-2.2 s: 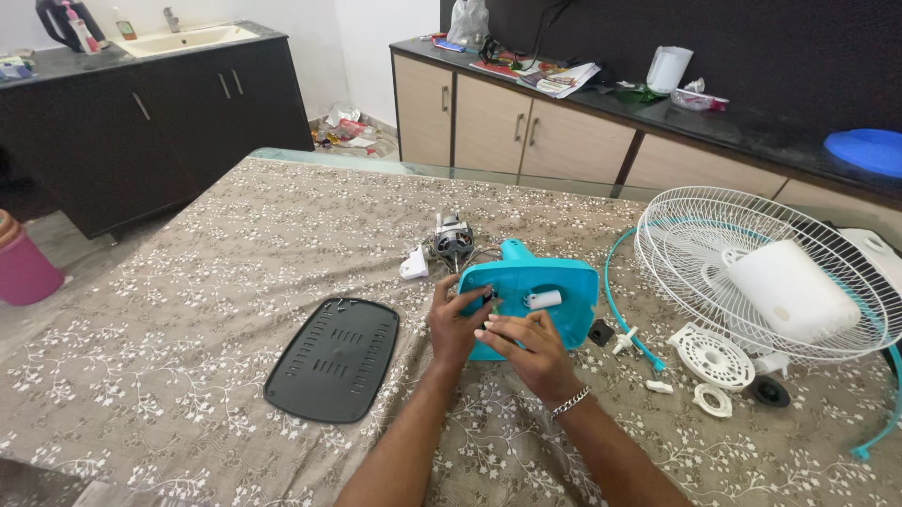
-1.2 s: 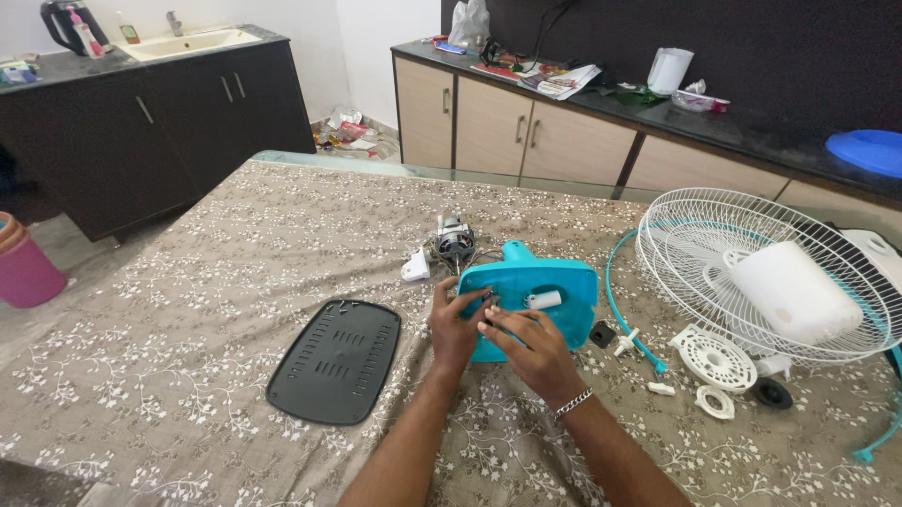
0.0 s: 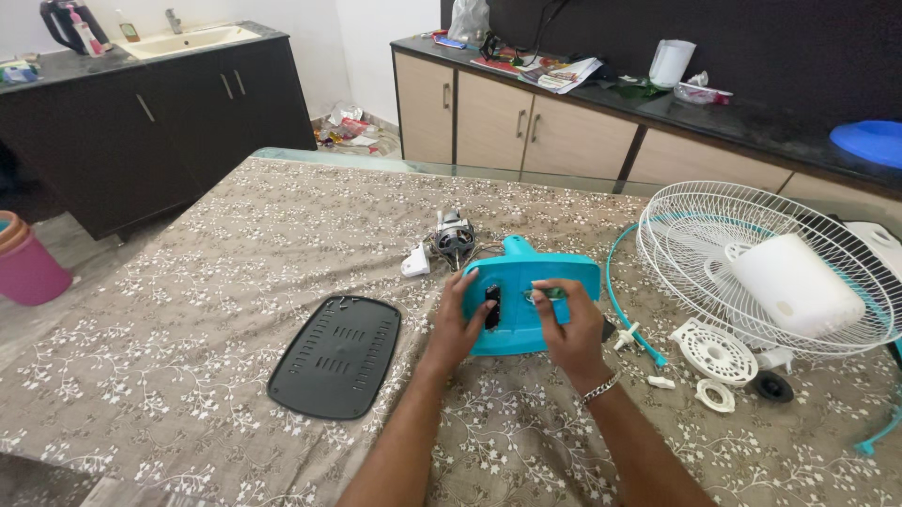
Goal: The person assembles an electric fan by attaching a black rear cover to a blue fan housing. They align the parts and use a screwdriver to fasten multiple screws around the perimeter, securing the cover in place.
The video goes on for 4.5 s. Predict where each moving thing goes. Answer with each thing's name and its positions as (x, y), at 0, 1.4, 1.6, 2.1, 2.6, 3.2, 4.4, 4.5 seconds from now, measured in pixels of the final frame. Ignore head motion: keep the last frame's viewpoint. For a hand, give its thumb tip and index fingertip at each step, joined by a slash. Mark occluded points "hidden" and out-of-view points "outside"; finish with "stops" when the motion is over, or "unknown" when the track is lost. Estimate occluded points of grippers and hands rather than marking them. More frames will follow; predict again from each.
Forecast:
turquoise fan base housing: (530, 301) (531, 298) (532, 296) (537, 295) (537, 276) stops
green-handled screwdriver: (544, 296) (554, 360) (555, 360) (534, 329) (537, 308) (526, 317) stops
left hand: (491, 304)/(473, 270) (496, 315)/(477, 281) (499, 317)/(482, 287) stops
right hand: (538, 295)/(544, 285) (554, 386)/(561, 373) (552, 383)/(561, 372) (527, 344)/(534, 337) (523, 312)/(516, 309) (513, 319)/(508, 319) (511, 319)/(519, 322) (511, 319)/(519, 324)

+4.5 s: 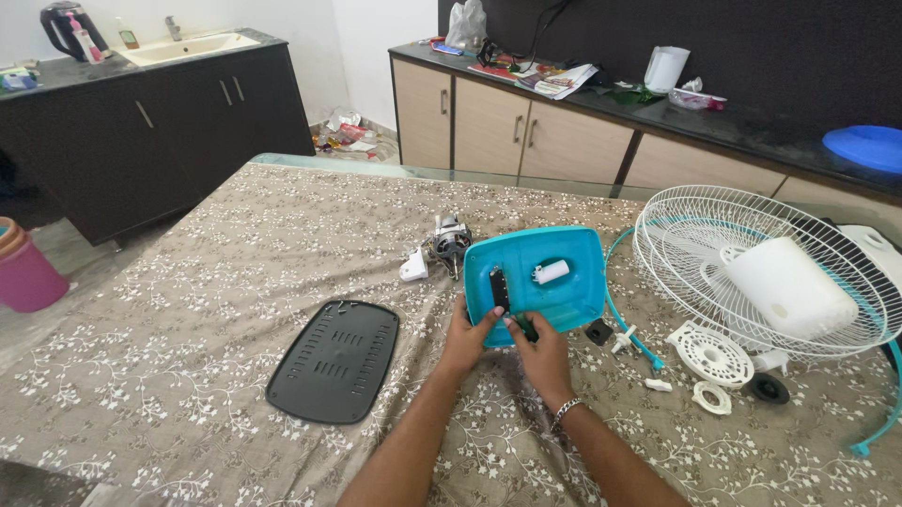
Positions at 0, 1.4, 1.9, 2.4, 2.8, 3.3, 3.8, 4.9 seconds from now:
right hand: (508, 322)/(516, 327) (516, 321)/(518, 323) (516, 324)/(518, 320) (519, 325)/(521, 308) (518, 338)/(513, 317) (519, 336)/(514, 318) (510, 335)/(519, 325) (514, 343)/(521, 326)

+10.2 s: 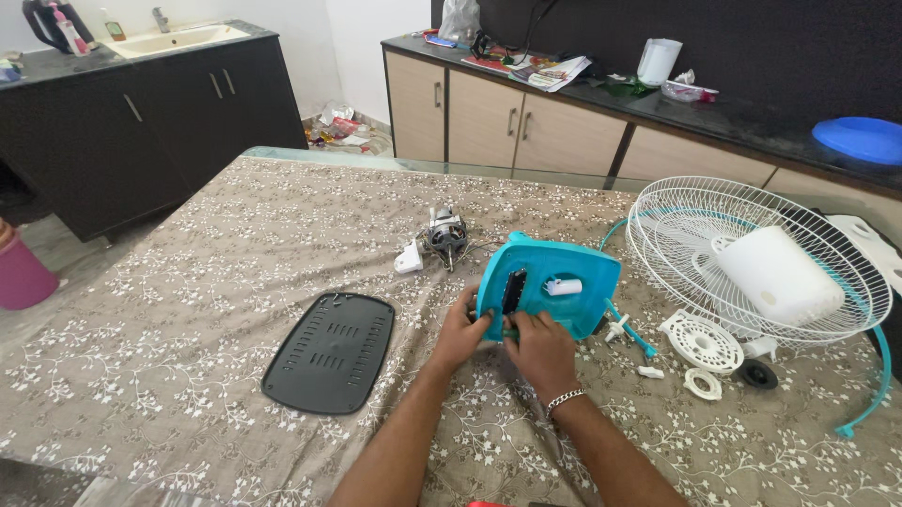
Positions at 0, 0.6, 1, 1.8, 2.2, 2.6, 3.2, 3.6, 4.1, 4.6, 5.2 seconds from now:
turquoise fan base housing: (548, 292) (542, 297) (517, 269) (521, 268) (521, 267) (520, 267) (521, 266) (520, 265) (518, 266) (518, 268) (523, 272)
green-handled screwdriver: (510, 331) (560, 315) (537, 317) (530, 317) (529, 316) (513, 321) stops
left hand: (492, 313)/(487, 286) (504, 310)/(486, 285) (483, 291)/(470, 279) (493, 298)/(473, 278) (492, 300)/(474, 280) (490, 298)/(474, 278) (491, 297)/(476, 279) (490, 297)/(474, 277) (488, 298)/(474, 276) (489, 298)/(472, 278) (494, 302)/(480, 278)
right hand: (502, 328)/(515, 327) (559, 302)/(545, 310) (528, 321)/(531, 308) (516, 321)/(528, 310) (516, 320)/(526, 308) (499, 324)/(514, 308) (503, 326)/(503, 312) (504, 322)/(502, 305) (509, 327)/(503, 306) (504, 322)/(503, 305) (500, 325)/(503, 312)

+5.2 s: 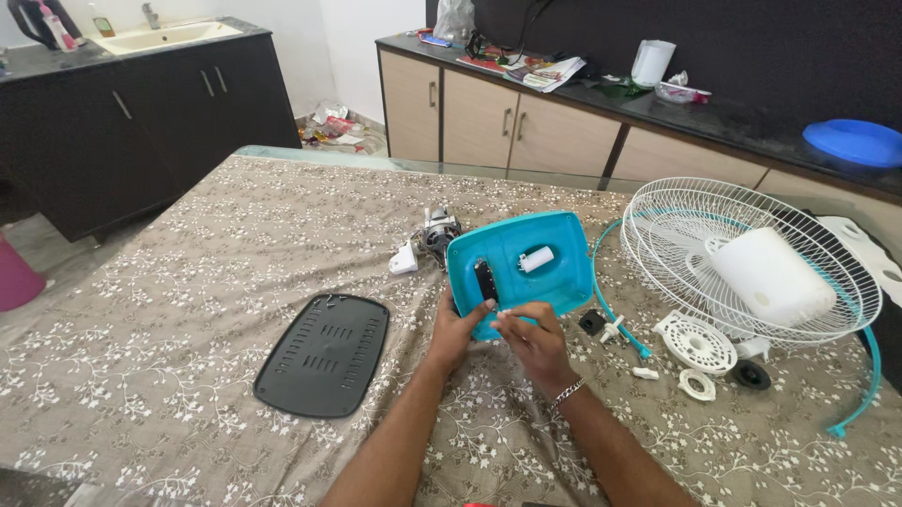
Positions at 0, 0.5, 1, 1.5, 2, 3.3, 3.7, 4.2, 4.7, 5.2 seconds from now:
right hand: (495, 326)/(499, 314) (510, 325)/(518, 301) (509, 329)/(511, 305) (498, 336)/(499, 322) (511, 330)/(510, 318) (509, 335)/(511, 326) (514, 330)/(517, 323) (511, 335)/(514, 321) (512, 335)/(509, 321) (515, 339)/(515, 332)

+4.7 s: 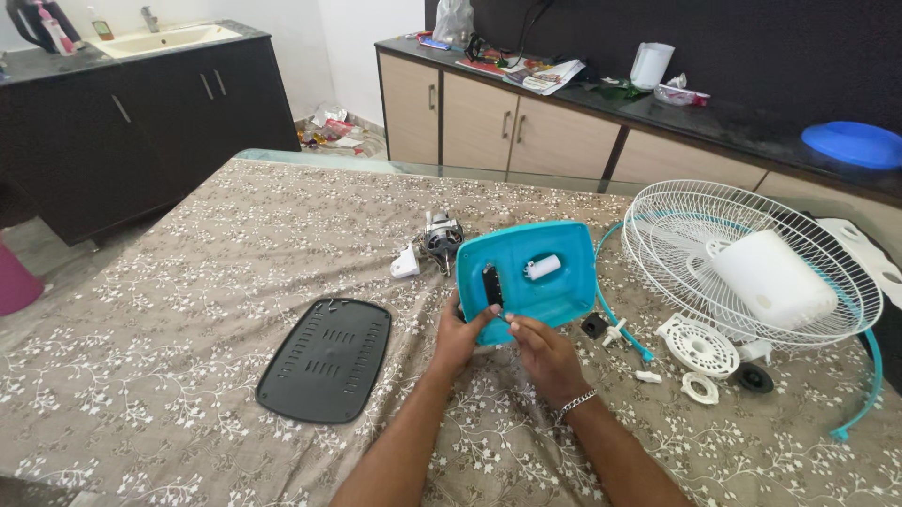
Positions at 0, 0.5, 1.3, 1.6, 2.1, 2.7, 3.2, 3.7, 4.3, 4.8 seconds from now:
turquoise fan base housing: (526, 280) (523, 281) (520, 289) (514, 293) stops
green-handled screwdriver: (510, 323) (507, 327) (576, 309) (600, 348) (599, 368) (595, 373) stops
black vented cover plate: (324, 359) (324, 359) (324, 359) (324, 359) (324, 359) (328, 360) (333, 369) (393, 407) (454, 431) (473, 425)
left hand: (496, 309)/(477, 288) (494, 306)/(472, 284) (483, 312)/(462, 280) (476, 313)/(459, 277) (412, 301)/(398, 289) (294, 326)/(288, 316) (294, 335)/(298, 329) (368, 351)/(374, 340) (444, 358)/(453, 352) (492, 364)/(494, 349)
right hand: (515, 337)/(513, 323) (519, 341)/(518, 334) (558, 314)/(579, 287) (588, 352)/(591, 318) (586, 372)/(588, 344) (533, 374)/(540, 364) (513, 383)/(519, 374) (482, 430)/(480, 406) (512, 467)/(512, 454) (536, 410)/(525, 386)

